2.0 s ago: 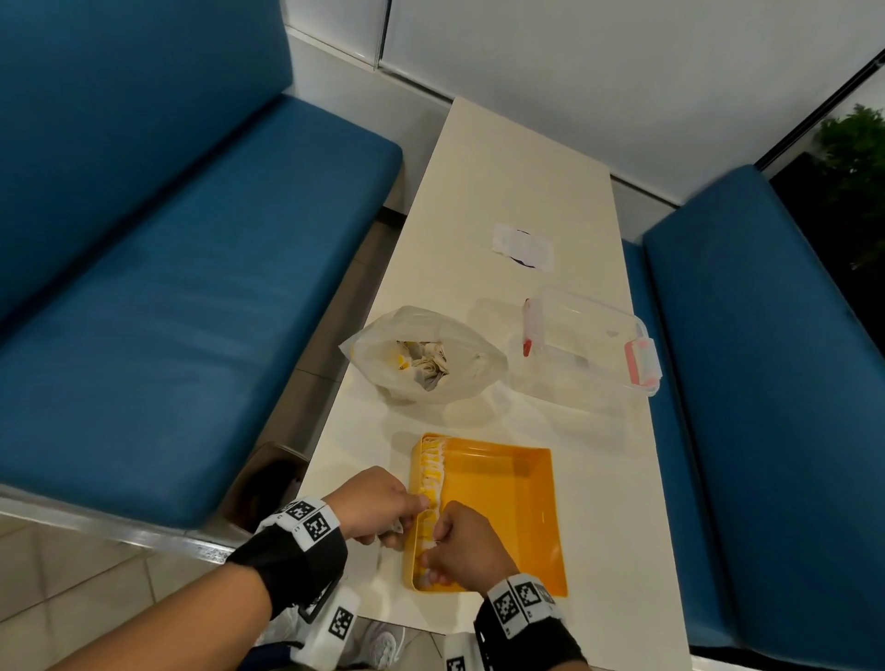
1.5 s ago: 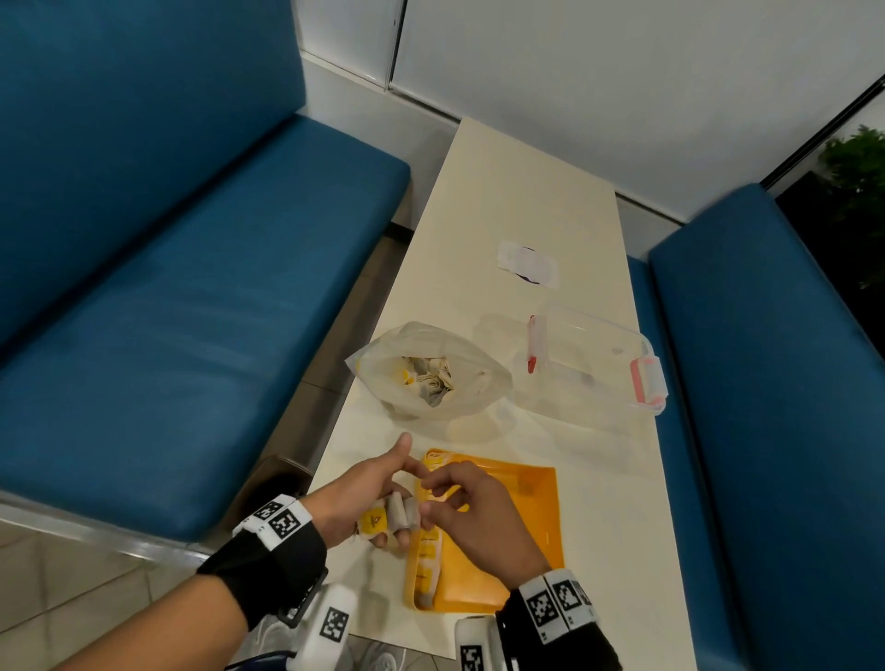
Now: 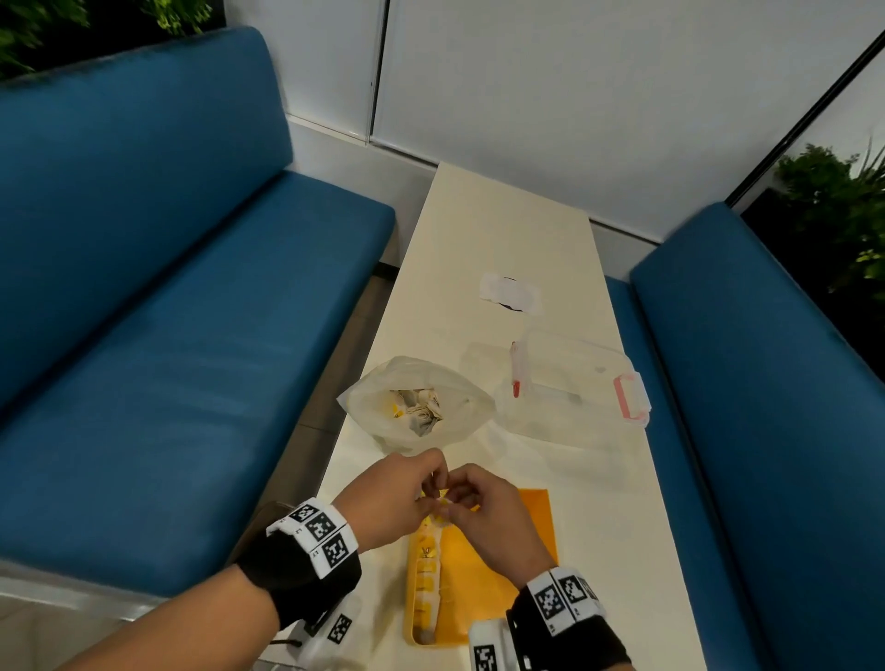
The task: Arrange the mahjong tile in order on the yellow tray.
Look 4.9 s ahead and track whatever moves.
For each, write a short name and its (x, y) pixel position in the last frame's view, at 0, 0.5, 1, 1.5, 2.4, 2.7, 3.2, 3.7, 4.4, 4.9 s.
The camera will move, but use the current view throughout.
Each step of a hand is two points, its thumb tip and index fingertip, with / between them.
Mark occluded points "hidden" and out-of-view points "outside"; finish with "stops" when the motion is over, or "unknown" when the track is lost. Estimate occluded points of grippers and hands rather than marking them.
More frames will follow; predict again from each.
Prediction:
yellow and white tile: (441, 501) (453, 508) (465, 509) (446, 505) hidden hidden hidden hidden (449, 499) (449, 499)
yellow and white tile: hidden hidden hidden hidden (377, 512) (394, 499) (420, 482) (444, 464) (465, 528) (452, 512)
left hand: (439, 495)/(440, 484) (454, 511)/(447, 511) (439, 504)/(427, 460) (427, 519)/(429, 469) (389, 458)/(407, 478) (396, 472)/(419, 465) (423, 495)/(437, 467) (446, 476)/(445, 471) (426, 503)/(418, 472) (421, 505)/(420, 488)
right hand: (438, 508)/(438, 488) (454, 506)/(460, 502) (488, 498)/(472, 499) (458, 492)/(456, 491) (432, 496)/(439, 487) (390, 523)/(391, 495) (438, 479)/(423, 479) (455, 470)/(455, 466) (475, 525)/(475, 521) (458, 515)/(459, 511)

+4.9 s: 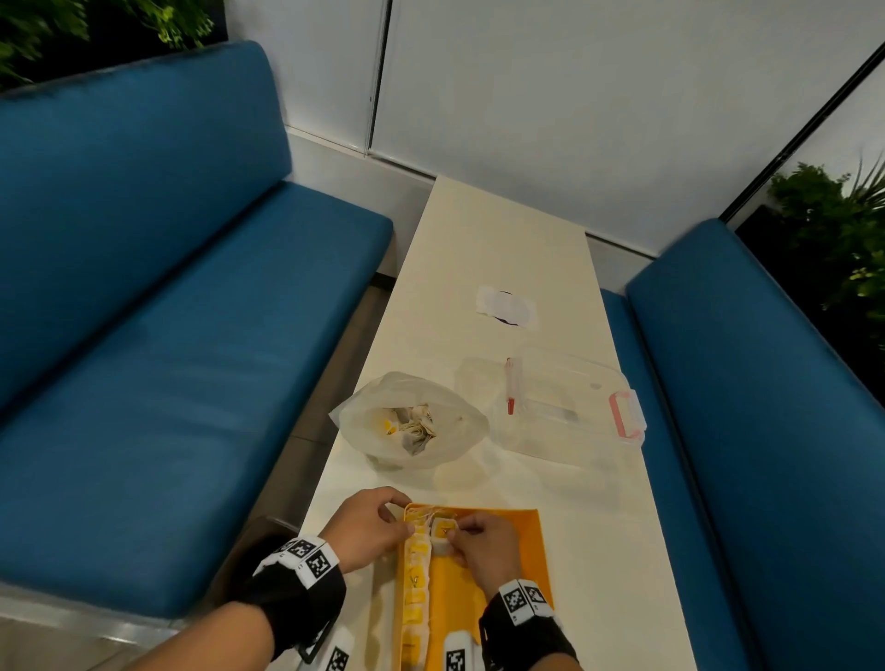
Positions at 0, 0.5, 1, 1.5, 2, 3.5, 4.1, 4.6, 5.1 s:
translucent plastic bag: (411, 422) (411, 422) (421, 410) (424, 418) (440, 426) (429, 424) (431, 417) (443, 410) (430, 423)
bunch of yellow and white tiles: hidden hidden hidden hidden hidden hidden hidden (459, 401) (409, 438)
left hand: (413, 526)/(412, 508) (412, 526)/(406, 507) (395, 425)/(417, 391) (433, 432)/(448, 419) (441, 432)/(452, 426) (444, 426)/(437, 431) (456, 416)/(449, 423) (455, 403)/(470, 399) (430, 429)/(426, 419)
right hand: (451, 536)/(451, 531) (450, 541)/(453, 537) (469, 416)/(466, 412) (467, 422)/(462, 419) (488, 424)/(478, 422) (485, 418)/(475, 416) (497, 420)/(480, 412) (506, 412)/(500, 407) (477, 435)/(491, 397)

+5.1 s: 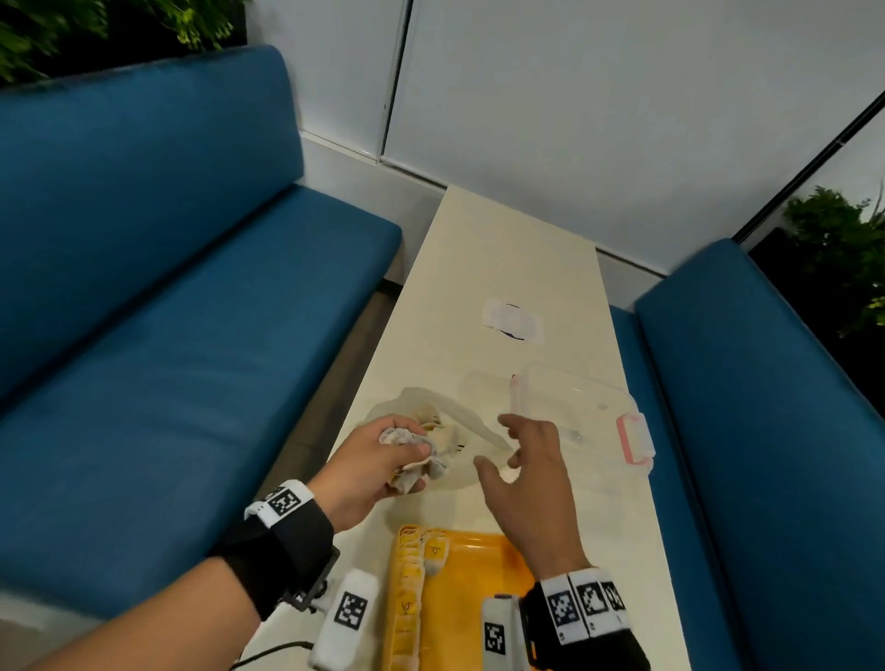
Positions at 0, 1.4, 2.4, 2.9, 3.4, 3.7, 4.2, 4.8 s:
bunch of yellow and white tiles: (407, 457) (372, 550) (373, 550) (371, 536) (367, 518) (371, 523) (375, 514) (366, 511)
yellow and white tile: hidden (448, 578) (431, 567) stops
yellow and white tile: hidden hidden hidden hidden (391, 525) (403, 518) (414, 530) (436, 526)
left hand: (429, 448)/(426, 438) (411, 558)/(390, 551) (407, 562)/(391, 548) (384, 497)/(390, 510) (368, 480)/(379, 492) (398, 493)/(398, 499) (409, 527)/(402, 504) (394, 524)/(390, 500)
right hand: (479, 458)/(495, 418) (457, 573)/(459, 569) (442, 558)/(445, 554) (384, 574)/(378, 539) (400, 540)/(404, 543) (402, 539)/(408, 540) (408, 537)/(416, 505) (437, 534)/(446, 532)

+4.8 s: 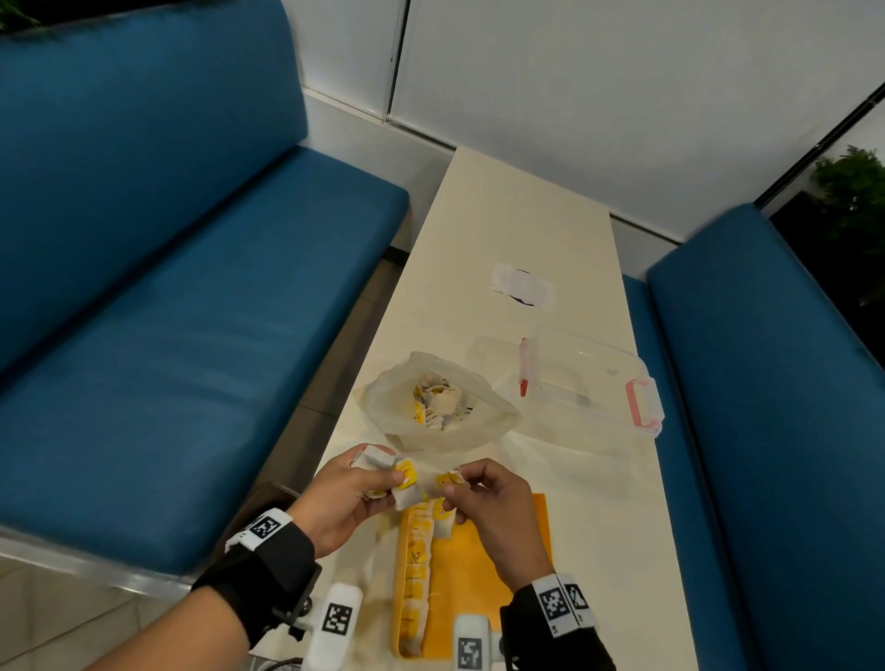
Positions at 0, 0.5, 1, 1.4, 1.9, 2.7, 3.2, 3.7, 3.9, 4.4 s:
bunch of yellow and white tiles: (378, 466) (374, 474) (382, 481) (384, 484) (391, 478) (386, 475) (387, 481) (394, 490) stops
yellow and white tile: (447, 480) (449, 516) (449, 531) stops
yellow and white tile: (407, 481) (401, 488) (410, 499) (411, 503) (421, 501) (441, 507) (466, 531) (446, 546) (445, 540) (441, 534)
left hand: (405, 479)/(401, 457) (398, 485)/(395, 463) (408, 495)/(405, 473) (408, 499)/(407, 479) (417, 496)/(414, 476) (403, 479)/(402, 468) (404, 490)/(401, 475) (414, 502)/(408, 482) stops
right hand: (447, 488)/(456, 486) (465, 520)/(471, 515) (458, 532)/(453, 528) (450, 524)/(455, 522) (437, 496)/(447, 487) (448, 508)/(455, 505) (464, 530)/(468, 531) (451, 541)/(453, 537) (448, 535)/(454, 531) (442, 522)/(454, 519)

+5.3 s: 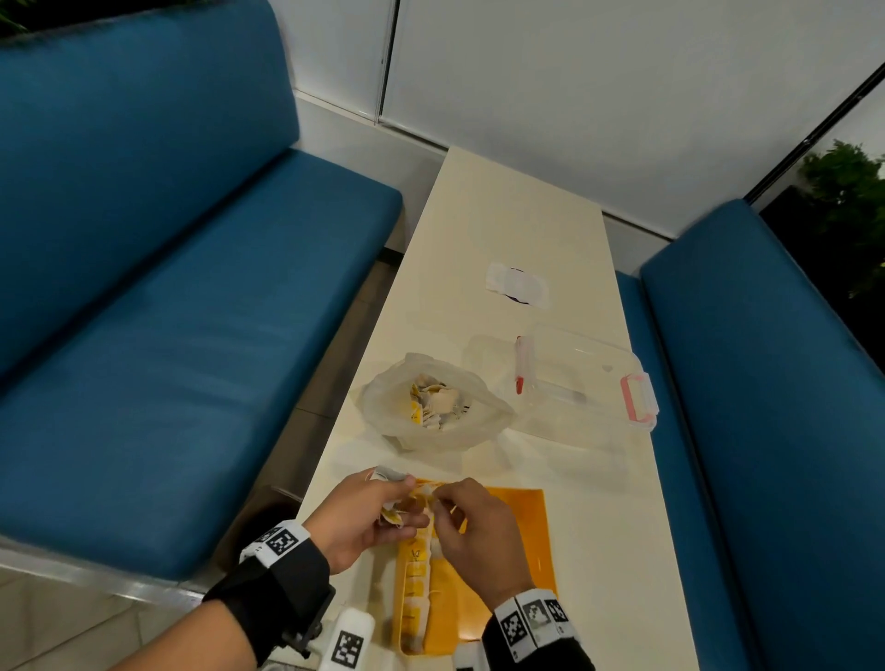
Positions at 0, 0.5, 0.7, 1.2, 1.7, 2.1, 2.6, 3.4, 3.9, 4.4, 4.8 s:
yellow and white tile: (422, 501) (438, 495) (438, 498) (457, 538) (442, 557) (439, 551) (440, 548) stops
yellow and white tile: hidden hidden hidden hidden hidden hidden (404, 506) (450, 514) (450, 502) (451, 569) (441, 566)
left hand: (416, 480)/(418, 482) (428, 514)/(439, 498) (436, 512)/(430, 508) (412, 504)/(416, 501) (413, 512)/(418, 507) (413, 516)/(417, 508) (410, 466)/(420, 496) (439, 512)/(445, 485) (446, 515)/(444, 513) (412, 519)/(395, 514) (413, 521)/(398, 513)
right hand: (433, 503)/(428, 499) (451, 492)/(451, 491) (450, 498)/(449, 496) (469, 538)/(469, 536) (455, 557)/(452, 548) (456, 547)/(454, 541) (421, 513)/(421, 502) (460, 509)/(447, 502) (455, 501)/(454, 501) (456, 565)/(459, 561) (445, 563)/(450, 556)

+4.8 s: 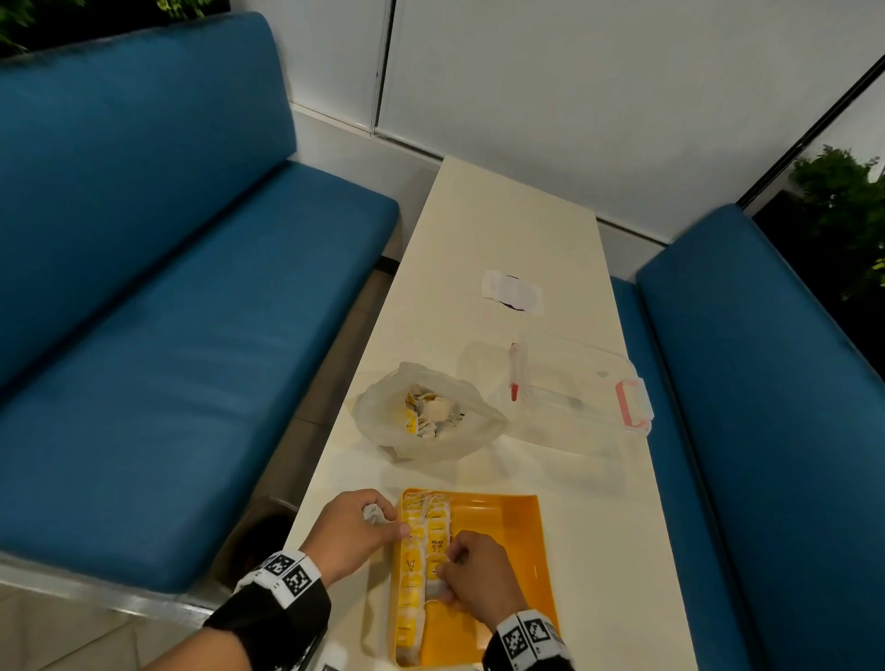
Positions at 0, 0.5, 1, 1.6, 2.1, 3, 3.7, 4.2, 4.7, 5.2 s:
bunch of yellow and white tiles: (375, 513) (375, 513) (373, 501) (369, 499) (391, 491) (400, 498) (383, 514) (384, 514) (391, 500) (395, 508)
yellow and white tile: hidden hidden hidden (402, 494) (433, 501) (437, 498) (443, 588) (436, 580) stops
left hand: (408, 530)/(394, 522) (408, 531)/(396, 524) (378, 471)/(396, 483) (379, 475)/(403, 466) (429, 505)/(422, 490) (434, 504)/(432, 504) (409, 535)/(408, 515) (410, 536)/(409, 514) (391, 478)/(412, 482) (402, 478)/(424, 483)
right hand: (442, 572)/(446, 565) (442, 561)/(448, 551) (399, 528)/(400, 507) (420, 489)/(416, 489) (451, 490)/(442, 485) (446, 497)/(442, 499) (451, 581)/(452, 578) (446, 567)/(447, 564) (426, 518)/(431, 506) (397, 516)/(408, 503)

